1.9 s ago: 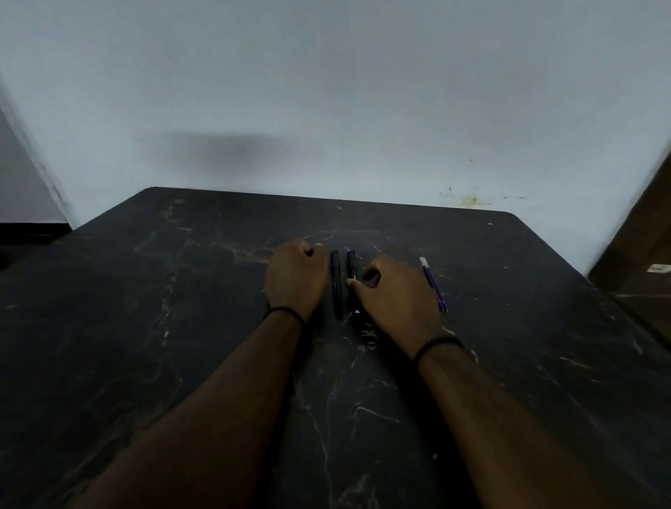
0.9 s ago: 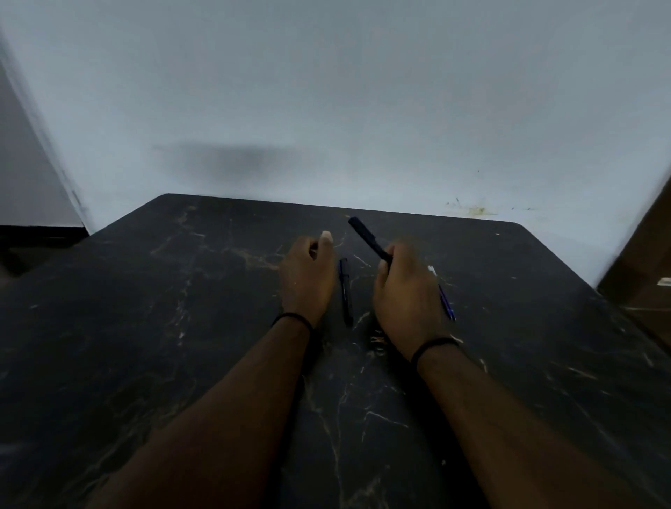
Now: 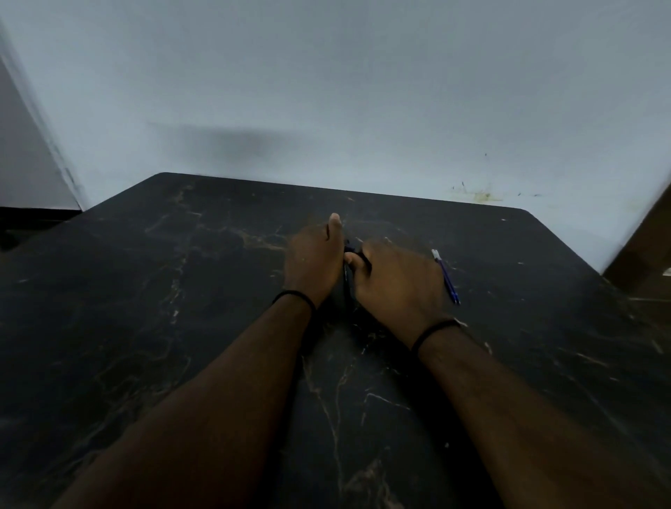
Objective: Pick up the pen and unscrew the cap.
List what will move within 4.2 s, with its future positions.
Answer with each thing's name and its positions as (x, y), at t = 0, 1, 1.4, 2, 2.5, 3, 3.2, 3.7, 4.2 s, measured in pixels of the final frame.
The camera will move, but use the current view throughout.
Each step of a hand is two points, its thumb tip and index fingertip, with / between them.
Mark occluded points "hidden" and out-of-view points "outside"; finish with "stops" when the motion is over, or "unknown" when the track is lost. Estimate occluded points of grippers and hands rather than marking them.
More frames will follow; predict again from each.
black pen barrel: (356, 255) (386, 248) (371, 242) (365, 243) (371, 246) (377, 249) (381, 252) (382, 255) (387, 256)
black pen grip with blue tip: hidden (366, 231) (359, 216) (349, 220) (349, 220) (355, 227) stops
left hand: (333, 215)/(335, 256) (290, 222)/(284, 222) (351, 217)/(370, 216) (352, 218)/(363, 227) (357, 218)/(353, 230) (364, 223)/(362, 234) stops
right hand: (348, 250)/(366, 266) (379, 243)/(385, 263) (373, 241)/(363, 261) (362, 249)/(357, 268) (362, 248)/(374, 235) (366, 242)/(369, 243) (373, 246)/(369, 258) stops

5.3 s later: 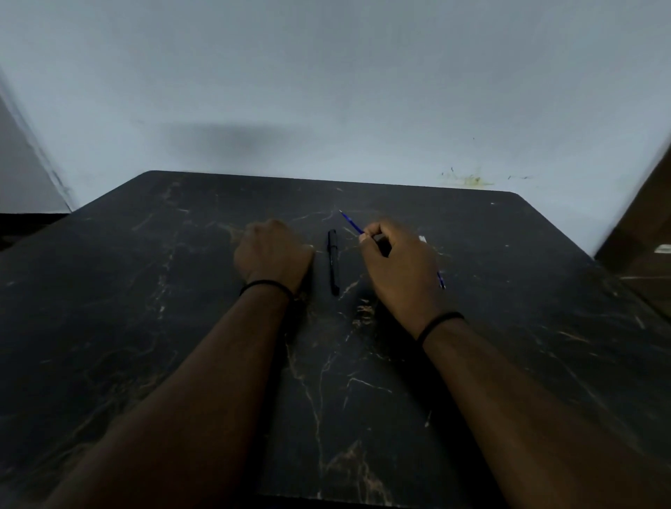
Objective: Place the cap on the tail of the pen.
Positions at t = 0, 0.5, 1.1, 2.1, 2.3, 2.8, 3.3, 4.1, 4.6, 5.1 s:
black pen barrel: (380, 244) (411, 222) (359, 218) (354, 216) stops
blue ink refill: (355, 226) (412, 181) (426, 186) (394, 266) (396, 271) (420, 270) stops
blue ink refill: hidden hidden hidden hidden hidden (425, 250) (421, 253) (436, 211) (452, 215) (446, 242)
left hand: (309, 242)/(281, 242) (391, 253)/(389, 231) (363, 227)/(354, 235) (357, 226)/(350, 233) (358, 225)/(349, 233) (357, 226)/(350, 232) (356, 226)/(348, 235) stops
right hand: (366, 234)/(368, 244) (404, 199)/(405, 197) (424, 194)/(427, 206) (393, 244)/(403, 259) (396, 238)/(404, 253) (428, 246)/(434, 262) (417, 243)/(428, 264) (441, 216)/(445, 207) (454, 224)/(454, 200) (454, 248)/(446, 234)

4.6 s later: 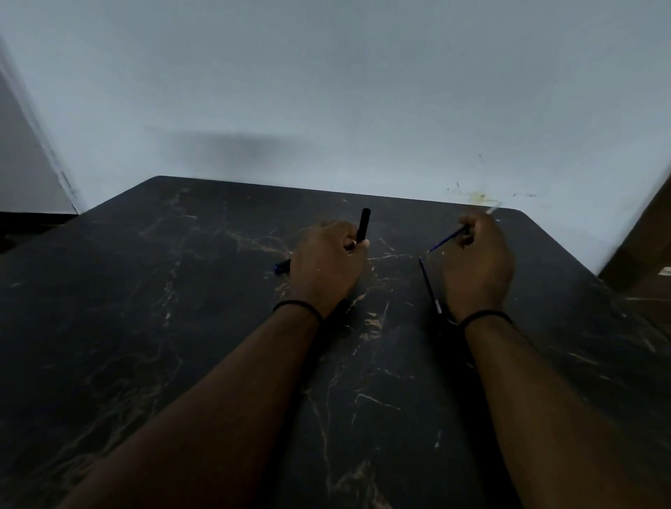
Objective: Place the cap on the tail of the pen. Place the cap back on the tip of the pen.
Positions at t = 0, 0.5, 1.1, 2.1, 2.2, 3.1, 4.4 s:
black pen barrel: (362, 229) (362, 229) (362, 228) (373, 240) (375, 239) (402, 238) (391, 242)
black pen grip with blue tip: hidden hidden hidden hidden hidden (334, 275) (329, 231)
blue ink refill: (461, 231) (454, 257) (459, 235) (447, 202) (443, 203) (409, 209) (368, 224)
left hand: (365, 239)/(354, 248) (365, 240)/(354, 249) (365, 240)/(354, 251) (370, 242)/(370, 241) (372, 243)/(371, 242) (293, 243)/(278, 243) (318, 210)/(328, 235)
right hand: (462, 240)/(462, 216) (461, 264)/(454, 249) (456, 242)/(454, 233) (440, 197)/(435, 197) (435, 199)/(431, 201) (398, 223)/(399, 229) (378, 239)/(378, 229)

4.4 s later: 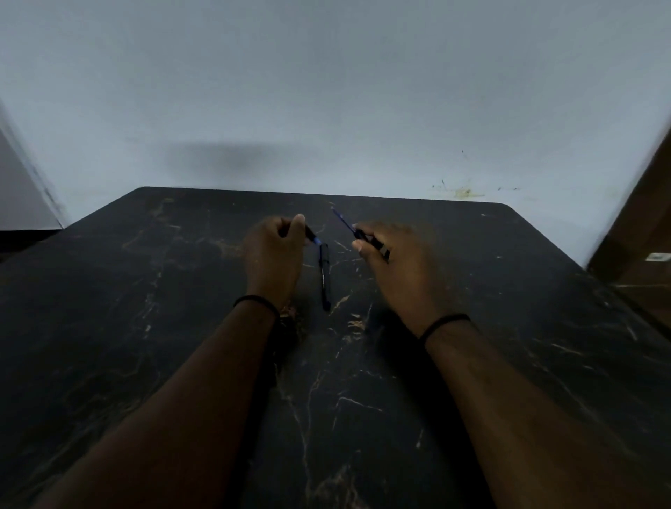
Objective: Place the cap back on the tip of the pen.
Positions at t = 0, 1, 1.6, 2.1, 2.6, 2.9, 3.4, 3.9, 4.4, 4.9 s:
black pen barrel: (372, 242) (365, 253) (367, 250) (363, 250) (363, 250) (362, 250) (361, 251) (358, 250) stops
black pen grip with blue tip: (310, 234) (317, 230) (330, 232) (336, 234) (336, 235) (334, 235) stops
blue ink refill: (348, 226) (342, 244) hidden hidden hidden hidden hidden hidden hidden hidden
left hand: (298, 214)/(310, 239) (302, 220)/(315, 232) (319, 222)/(323, 236) (329, 224)/(330, 238) (327, 225)/(328, 239) stops
right hand: (358, 240)/(358, 230) (352, 253)/(349, 243) (353, 252)/(353, 235) (354, 255)/(363, 253) (355, 256)/(366, 254) (352, 257)/(366, 244) (356, 260)/(367, 253) (356, 259)/(366, 254) (357, 250)/(362, 259) (355, 245)/(358, 256)

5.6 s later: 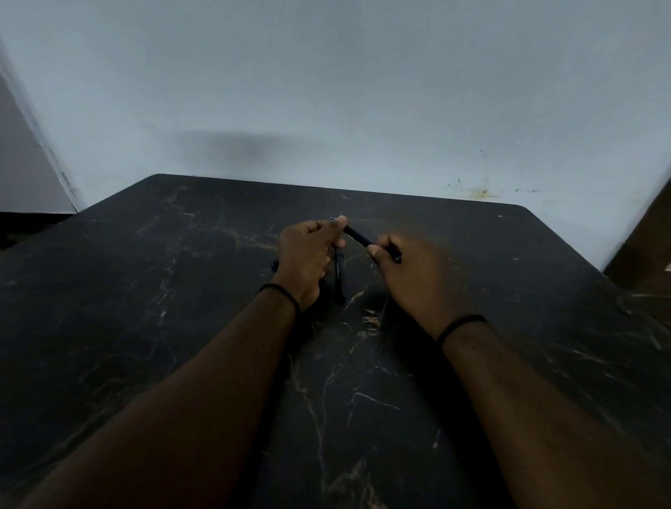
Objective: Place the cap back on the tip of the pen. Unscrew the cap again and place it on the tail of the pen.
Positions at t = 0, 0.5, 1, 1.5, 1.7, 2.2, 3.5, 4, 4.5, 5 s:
black pen barrel: (371, 246) (372, 245) (370, 243) (379, 232) (379, 235) (373, 243) (358, 245) (338, 257) (375, 263) (368, 261)
black pen barrel: (338, 273) (338, 273) (338, 273) (338, 273) (338, 273) (338, 273) (338, 273) (338, 273) (340, 255) (343, 257)
black pen cap: (275, 265) (275, 265) (275, 265) (295, 257) (303, 254) (316, 228) (329, 239) (320, 241) (375, 248) (368, 248)
black pen grip with blue tip: (347, 229) (347, 230) (345, 227) (354, 216) (354, 218) (348, 232) hidden hidden hidden hidden
left hand: (341, 219)/(342, 232) (342, 220)/(343, 236) (338, 216)/(344, 231) (305, 251)/(272, 247) (295, 251)/(279, 251) (314, 232)/(318, 227) (322, 207)/(322, 242) (300, 196)/(322, 232) (351, 239)/(331, 267) (345, 252)/(332, 268)
right hand: (371, 246)/(377, 260) (371, 249)/(378, 260) (371, 245)/(375, 262) (382, 237)/(388, 245) (381, 239)/(388, 246) (374, 246)/(379, 252) (361, 247)/(367, 256) (343, 264)/(355, 275) (379, 259)/(386, 264) (368, 257)/(383, 268)

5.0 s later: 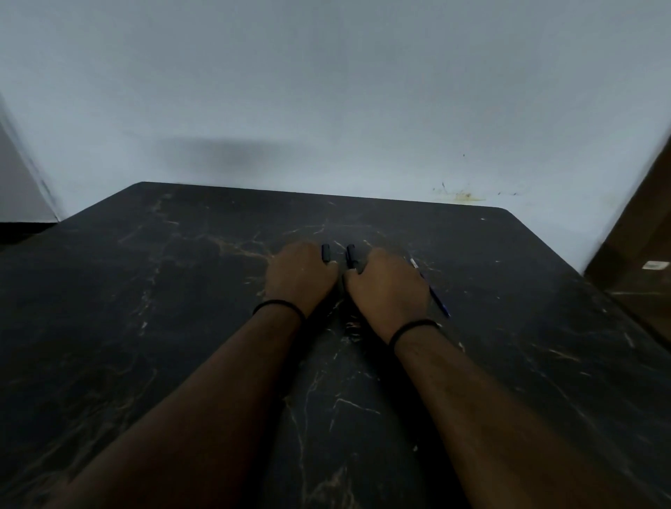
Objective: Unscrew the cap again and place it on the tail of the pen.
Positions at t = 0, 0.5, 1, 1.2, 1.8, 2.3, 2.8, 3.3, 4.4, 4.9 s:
black pen barrel: (351, 267) (352, 266) (356, 285) (356, 285) hidden hidden hidden hidden hidden hidden
black pen barrel: (327, 263) (327, 264) (347, 240) (363, 236) (336, 254) (344, 256) (361, 252) (339, 248) (335, 241) (336, 244)
black pen cap: (326, 253) (325, 254) (349, 206) (362, 202) (322, 248) (310, 242) (295, 266) hidden hidden hidden
left hand: (330, 258)/(317, 274) (331, 259)/(320, 274) (342, 223)/(338, 250) (349, 231)/(358, 249) (312, 207)/(313, 249) (286, 204)/(298, 240) (275, 249)/(254, 254) (305, 202)/(305, 235) (324, 221)/(335, 228) (321, 217)/(333, 226)
right hand: (352, 263)/(367, 273) (351, 267)/(366, 281) (370, 223)/(362, 242) (361, 226)/(352, 240) (331, 250)/(340, 266) (326, 245)/(354, 276) (347, 242)/(358, 270) (335, 248)/(338, 248) (338, 243)/(329, 260) (340, 245)/(333, 258)

